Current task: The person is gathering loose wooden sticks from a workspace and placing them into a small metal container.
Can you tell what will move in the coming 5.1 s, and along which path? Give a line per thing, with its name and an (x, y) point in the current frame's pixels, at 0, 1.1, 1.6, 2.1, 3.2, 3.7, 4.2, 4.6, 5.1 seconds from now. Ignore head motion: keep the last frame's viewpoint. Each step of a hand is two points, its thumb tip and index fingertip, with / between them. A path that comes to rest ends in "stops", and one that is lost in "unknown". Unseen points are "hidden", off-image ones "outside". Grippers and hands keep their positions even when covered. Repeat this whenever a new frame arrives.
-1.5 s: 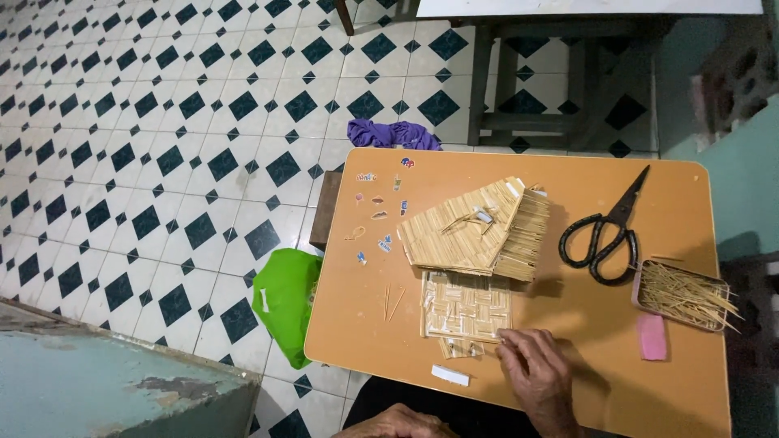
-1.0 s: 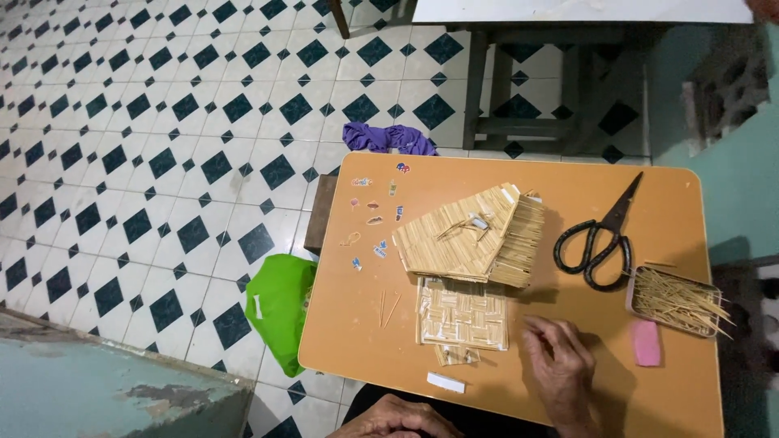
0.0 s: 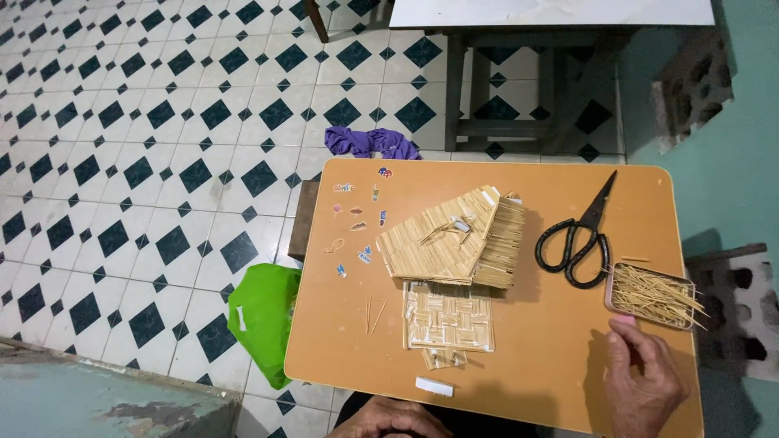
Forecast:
bunch of stick scraps with white piece: (452, 227) (452, 227) (452, 227) (452, 227) (439, 230) (456, 223) (526, 341) stops
left hand: (420, 437)/outside (417, 276)/(388, 214) (418, 274)/(389, 220) (424, 281)/(393, 223) (435, 281)/(403, 217) (433, 282)/(402, 215) (433, 285)/(407, 224) (441, 290)/(402, 213) (435, 285)/(400, 214)
right hand: (618, 331)/(617, 325) (521, 279)/(526, 250) (517, 275)/(517, 251) (520, 270)/(521, 250) (455, 226)/(449, 224) (470, 221)/(460, 215) (540, 338)/(531, 333) (477, 232)/(475, 226) (460, 225)/(466, 225)

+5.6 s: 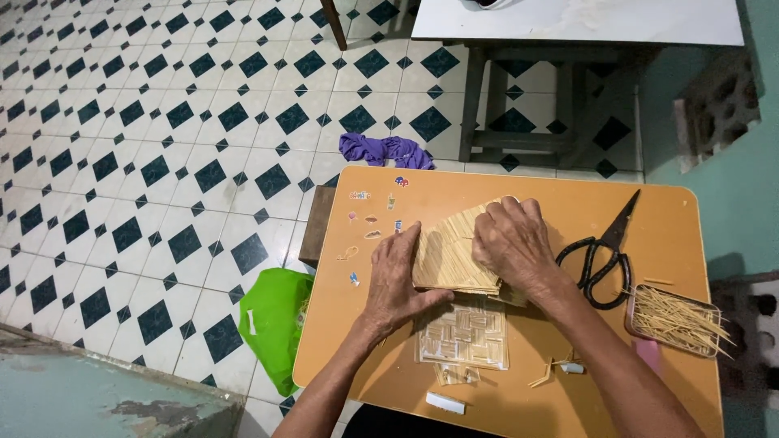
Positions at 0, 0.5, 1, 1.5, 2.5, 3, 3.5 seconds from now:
stack of woven toothpick panels: (465, 249) (465, 249) (474, 253) (474, 251) (483, 243) stops
single wooden toothpick: (466, 238) (466, 238) hidden hidden (488, 251) (490, 249) hidden
left hand: (453, 299)/(416, 225) (452, 299)/(416, 223) (496, 299)/(474, 224) (493, 299)/(478, 225) (493, 298)/(472, 214) (498, 310)/(489, 249) (492, 309)/(495, 242)
right hand: (481, 232)/(490, 237) (482, 235)/(490, 237) (478, 244)/(490, 238) (482, 240)/(491, 244) (486, 245)/(493, 251) (492, 242)/(495, 245) (508, 259)/(506, 258)

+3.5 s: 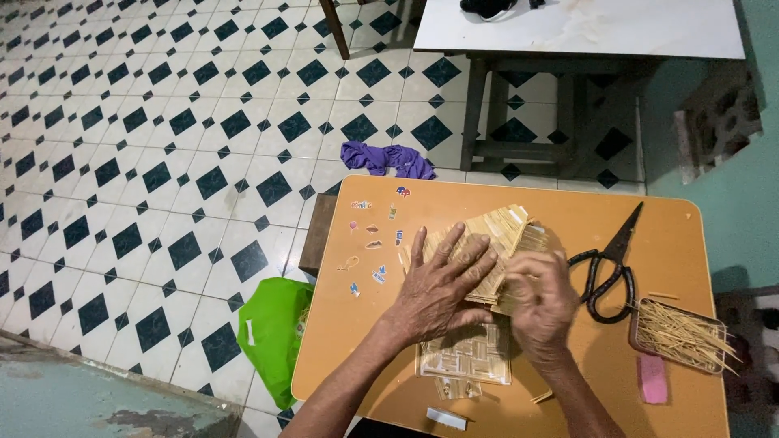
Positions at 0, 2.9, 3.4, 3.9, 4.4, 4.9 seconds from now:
stack of woven toothpick panels: (487, 252) (473, 262) stops
right hand: (512, 272)/(509, 271) (753, 342)/(765, 330) (507, 422)/(508, 401) (506, 426)/(504, 405) outside/(523, 435) outside/(549, 432)

